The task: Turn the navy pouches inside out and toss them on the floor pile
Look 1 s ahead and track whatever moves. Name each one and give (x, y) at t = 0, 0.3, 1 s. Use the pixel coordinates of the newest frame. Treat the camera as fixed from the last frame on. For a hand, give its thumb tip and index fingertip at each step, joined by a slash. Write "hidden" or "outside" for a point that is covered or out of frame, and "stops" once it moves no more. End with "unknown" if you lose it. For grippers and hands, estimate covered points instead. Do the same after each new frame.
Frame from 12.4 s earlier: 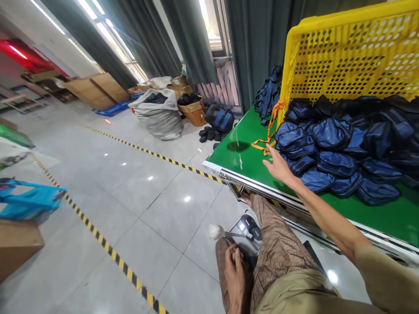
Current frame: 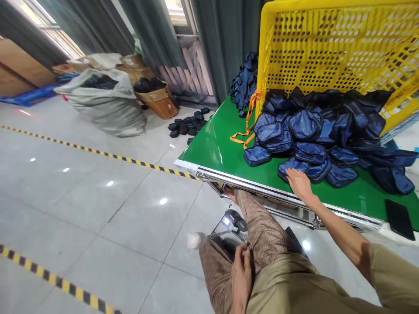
navy zip pouch: (293, 170) (258, 185) (247, 220)
left hand: (248, 250)/(247, 246) (251, 234)/(254, 232) (248, 238)/(255, 240)
right hand: (288, 177)/(284, 172) (263, 188)/(258, 186) (250, 206)/(256, 214)

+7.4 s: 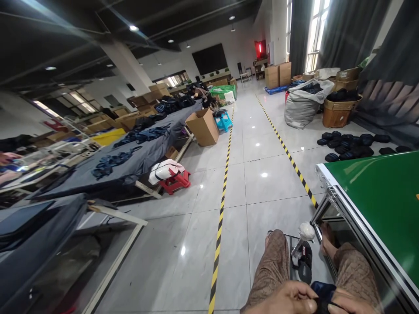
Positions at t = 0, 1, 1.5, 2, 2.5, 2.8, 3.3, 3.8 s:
navy zip pouch: (325, 297) (321, 295) (319, 294) (319, 287) (322, 285) (348, 220) hidden hidden
navy zip pouch: outside outside outside outside outside outside outside (380, 264)

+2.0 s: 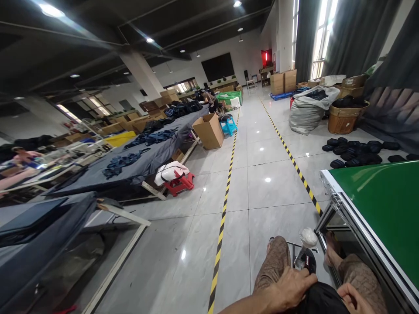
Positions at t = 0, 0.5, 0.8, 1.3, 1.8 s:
navy zip pouch: (323, 301) (326, 299) (354, 230) hidden hidden
navy zip pouch: outside outside outside outside (388, 279)
left hand: (307, 293)/(314, 285) (300, 272)/(302, 275) (298, 279)/(300, 275) (314, 301)/(314, 300) (360, 303)/(352, 283)

